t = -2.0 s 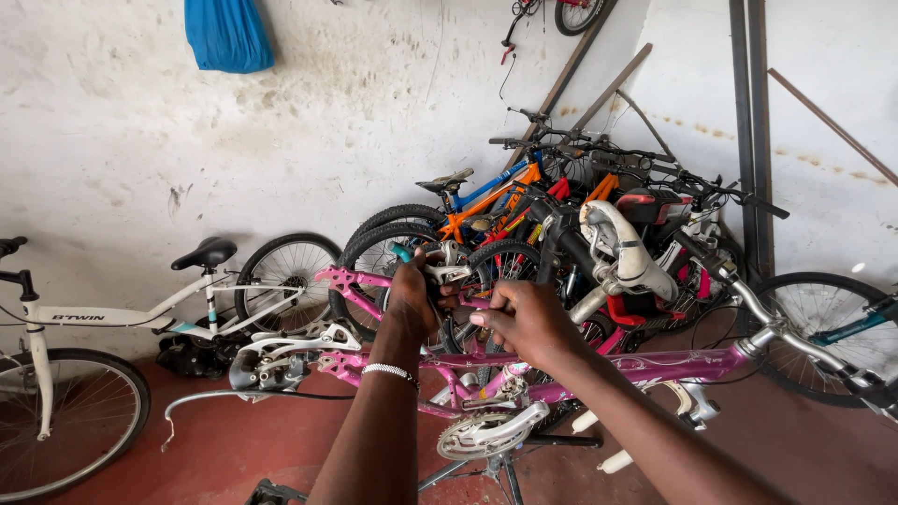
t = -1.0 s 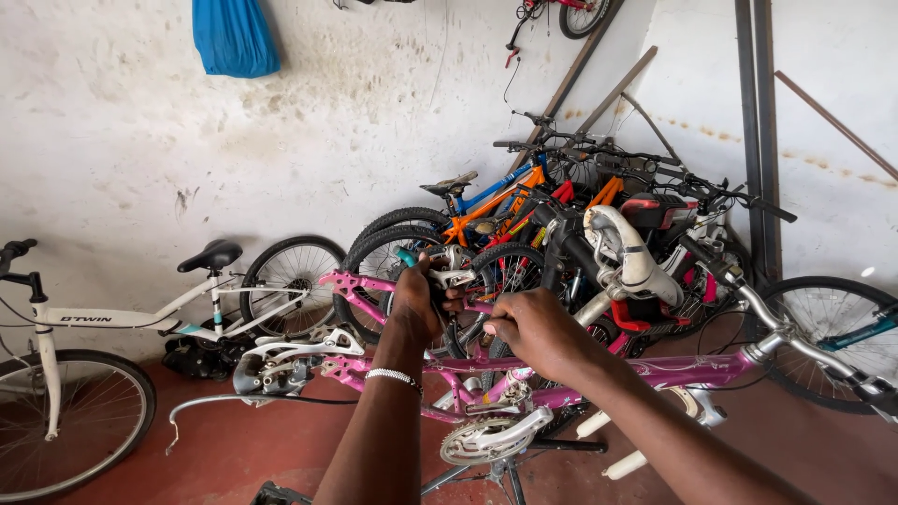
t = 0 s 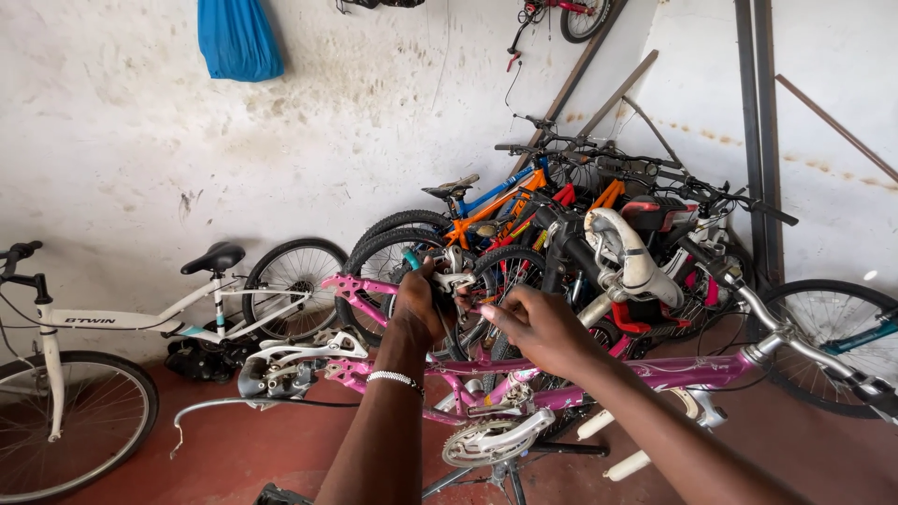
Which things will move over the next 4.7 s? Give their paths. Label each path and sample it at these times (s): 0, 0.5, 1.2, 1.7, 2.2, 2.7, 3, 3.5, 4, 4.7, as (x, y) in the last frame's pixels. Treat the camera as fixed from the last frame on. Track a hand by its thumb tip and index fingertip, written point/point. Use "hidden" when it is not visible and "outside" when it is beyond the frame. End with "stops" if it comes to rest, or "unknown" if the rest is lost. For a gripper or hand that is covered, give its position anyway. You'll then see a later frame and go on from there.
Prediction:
teal T-handle hex key: (413, 261) (416, 260) (416, 260) (415, 258) (416, 258) (416, 257) (419, 253) (425, 256) (410, 264) (361, 274)
white V-brake arm: (453, 276) (455, 280) (463, 276) (466, 270) (470, 271) (473, 275) (455, 260) (460, 273) (464, 284) (423, 279)
small metal brake bolt: hidden hidden hidden hidden hidden hidden hidden hidden (475, 260) (482, 297)
left hand: (429, 266)/(449, 267) (433, 263)/(456, 266) (437, 259)/(467, 254) (438, 260)/(463, 254) (442, 257)/(463, 257) (454, 255)/(469, 263) (441, 252)/(461, 256) (451, 255)/(468, 257) (441, 269)/(460, 271) (380, 258)/(407, 256)
right hand: (488, 309)/(501, 317) (488, 315)/(506, 335) (496, 324)/(494, 330) (483, 322)/(504, 338) (486, 313)/(507, 342) (480, 312)/(498, 331) (459, 294)/(449, 293) (456, 297)/(450, 293) (488, 246)/(488, 241) (488, 292)/(478, 282)

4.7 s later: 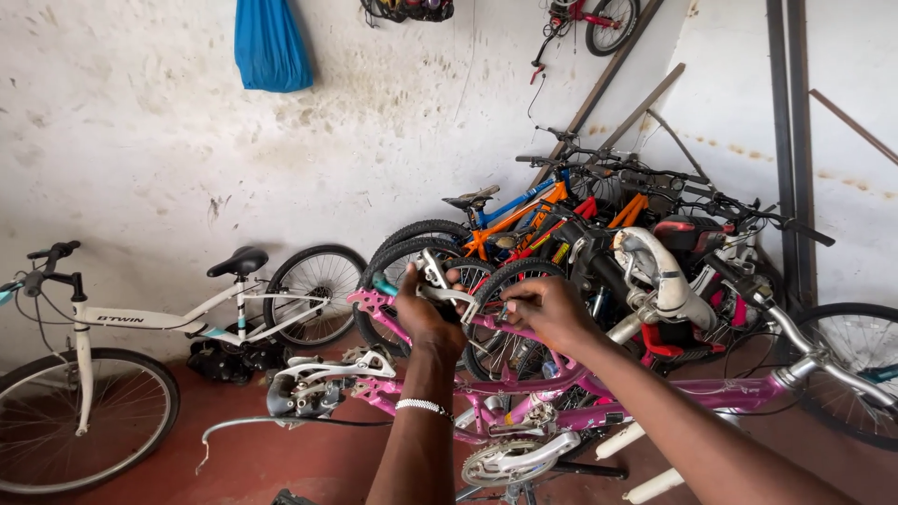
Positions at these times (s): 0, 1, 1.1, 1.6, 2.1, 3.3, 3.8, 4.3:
white V-brake arm: (446, 292) (454, 295) (454, 296) (453, 295) (454, 297) (455, 296) (457, 298) (461, 314)
left hand: (404, 269)/(431, 268) (409, 284)/(425, 284) (410, 288)/(424, 288) (412, 276)/(430, 275) (413, 279)/(426, 279) (415, 277)/(429, 278) (431, 262)/(433, 275) (448, 274)/(433, 293)

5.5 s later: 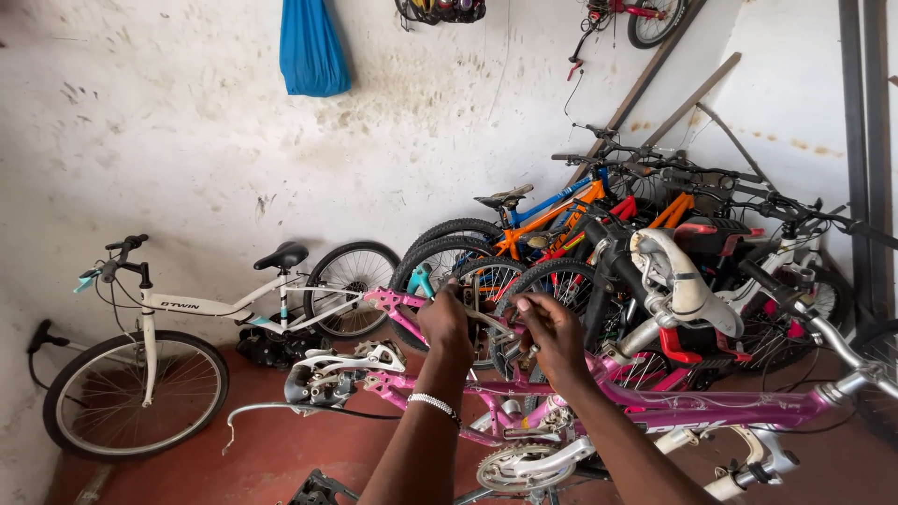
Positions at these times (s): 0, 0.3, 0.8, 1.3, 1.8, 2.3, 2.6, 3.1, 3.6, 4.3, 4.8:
teal T-handle hex key: (420, 282) (420, 285) (399, 262) (398, 271) (378, 284) (381, 282) (381, 280) (385, 281) (387, 281) (372, 289) (364, 296)
white V-brake arm: (484, 317) (482, 320) (474, 314) (460, 327) (418, 291) (423, 292) (423, 289) (426, 293) (429, 291) (412, 289) (409, 288)
left hand: (466, 279)/(455, 294) (471, 282)/(462, 297) (450, 261)/(444, 277) (433, 277)/(433, 292) (406, 290)/(403, 287) (416, 291)/(420, 287) (418, 286)/(417, 282) (411, 292)/(404, 288) (404, 295)/(390, 293) (398, 295)/(375, 298) (392, 294)/(363, 302)
right hand: (520, 302)/(513, 303) (521, 300)/(514, 293) (515, 303)/(510, 301) (517, 308)/(518, 300) (520, 307)/(516, 300) (508, 303)/(523, 310) (503, 305)/(521, 317) (513, 314)/(528, 322) stops

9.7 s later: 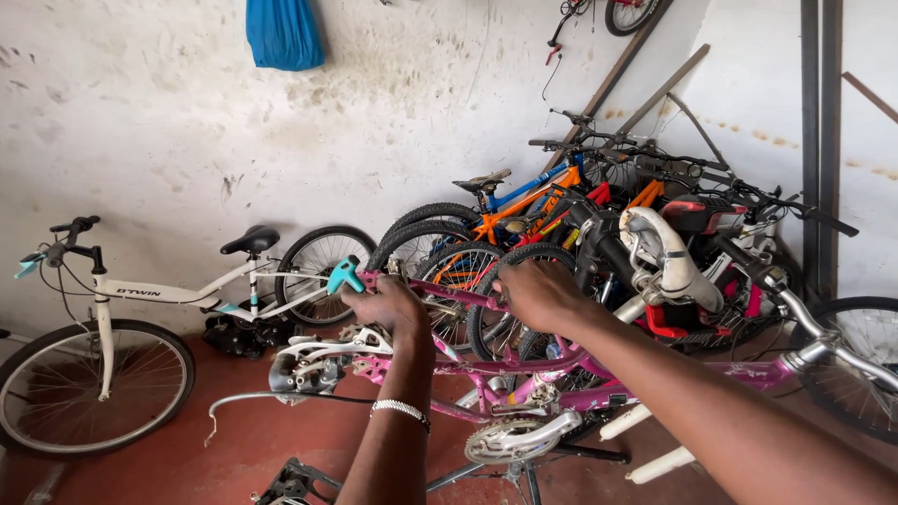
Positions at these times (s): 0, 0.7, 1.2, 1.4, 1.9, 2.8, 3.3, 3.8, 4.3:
teal T-handle hex key: (345, 276) (348, 270) (346, 271) (346, 270) (345, 272) (345, 273) (345, 272) (348, 269) (358, 259)
left hand: (381, 275)/(351, 276) (381, 270)/(354, 271) (377, 269)/(351, 271) (381, 270)/(354, 273) (374, 269)/(347, 270) (377, 274)/(350, 273) (380, 273)/(350, 274) (382, 272)/(351, 273) (394, 267)/(366, 262)
right hand: (501, 291)/(512, 301) (524, 331)/(528, 330) (517, 326)/(527, 343) (513, 314)/(531, 341) (516, 320)/(532, 330) (518, 325)/(533, 338) (511, 322)/(535, 350) (512, 326)/(533, 345) (517, 332)/(531, 345)

